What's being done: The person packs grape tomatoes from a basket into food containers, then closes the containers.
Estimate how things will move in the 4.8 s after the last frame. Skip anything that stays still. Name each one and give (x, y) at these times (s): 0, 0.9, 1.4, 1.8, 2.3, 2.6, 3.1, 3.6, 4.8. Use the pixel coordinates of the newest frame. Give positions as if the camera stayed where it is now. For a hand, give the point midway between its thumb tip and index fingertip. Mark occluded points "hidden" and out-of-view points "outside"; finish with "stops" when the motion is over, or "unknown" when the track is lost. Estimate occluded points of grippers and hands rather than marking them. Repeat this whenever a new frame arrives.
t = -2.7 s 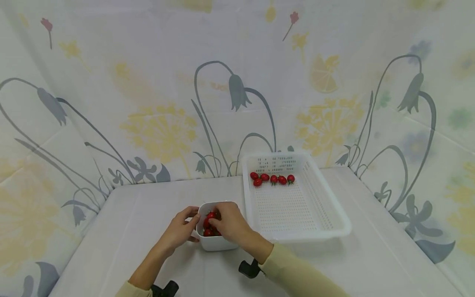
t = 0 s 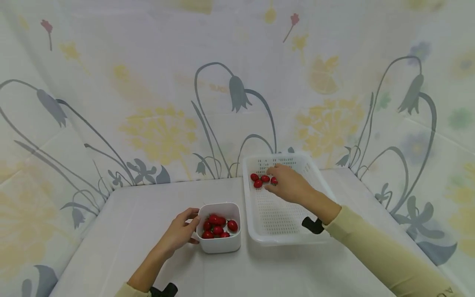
red grape tomato: (291, 180) (291, 180) (291, 181) (289, 182) (281, 187) (277, 188) (279, 189) (279, 188) (265, 189)
red grape tomato: (282, 181) (282, 181) (282, 181) (282, 181) (275, 190) (271, 192) stops
right hand: (268, 181) (291, 171) (293, 174) (290, 178) (283, 186) (278, 189) (279, 189) (279, 185) (267, 189)

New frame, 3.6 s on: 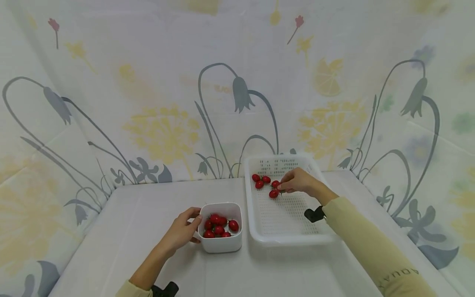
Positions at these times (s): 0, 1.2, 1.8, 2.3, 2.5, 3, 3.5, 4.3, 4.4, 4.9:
red grape tomato: (281, 189) (267, 189) (256, 191) (242, 198) (236, 202) (220, 213) (213, 220) stops
right hand: (280, 186) (269, 189) (258, 191) (243, 197) (238, 202) (221, 212) (214, 221) (216, 227) (216, 227) (215, 223)

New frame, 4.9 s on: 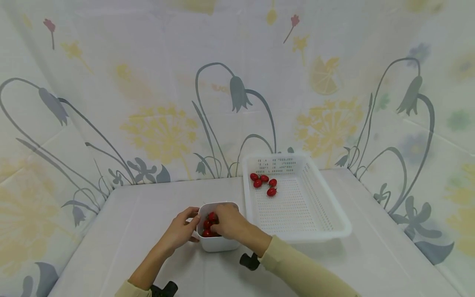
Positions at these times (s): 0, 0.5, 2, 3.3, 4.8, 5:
right hand: (214, 222) (222, 217) (273, 190) (280, 186) (263, 188) (262, 188)

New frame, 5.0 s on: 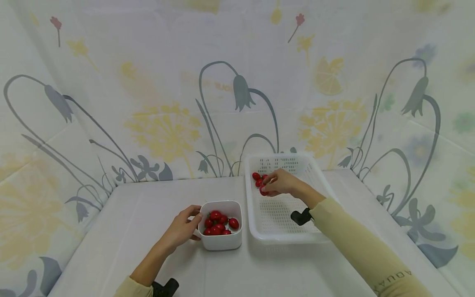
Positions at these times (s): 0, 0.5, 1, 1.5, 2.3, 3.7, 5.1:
red grape tomato: (264, 191) (256, 193) (241, 201) (228, 209) (224, 216) (227, 223) (227, 223)
right hand: (264, 187) (257, 191) (242, 198) (228, 207) (223, 214) (230, 211) (279, 178)

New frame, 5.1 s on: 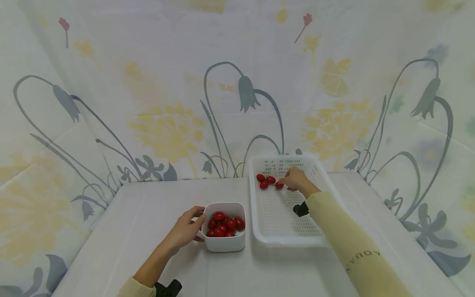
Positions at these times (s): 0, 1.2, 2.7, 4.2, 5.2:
red grape tomato: (279, 185) (279, 188) (264, 202) (234, 213) (223, 219)
right hand: (284, 180) (279, 186) (264, 200) (235, 212) (224, 220)

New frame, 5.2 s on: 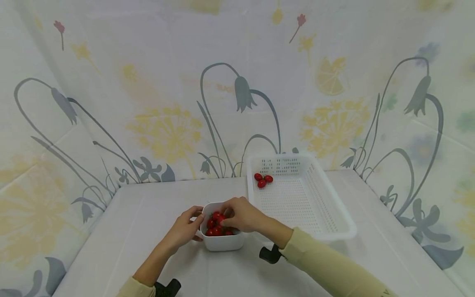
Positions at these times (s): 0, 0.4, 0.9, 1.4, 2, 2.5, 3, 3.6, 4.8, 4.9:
right hand: (222, 219) (219, 221) (221, 220) (220, 220) (231, 210) (254, 187) (267, 180) (262, 184) (259, 185) (258, 185)

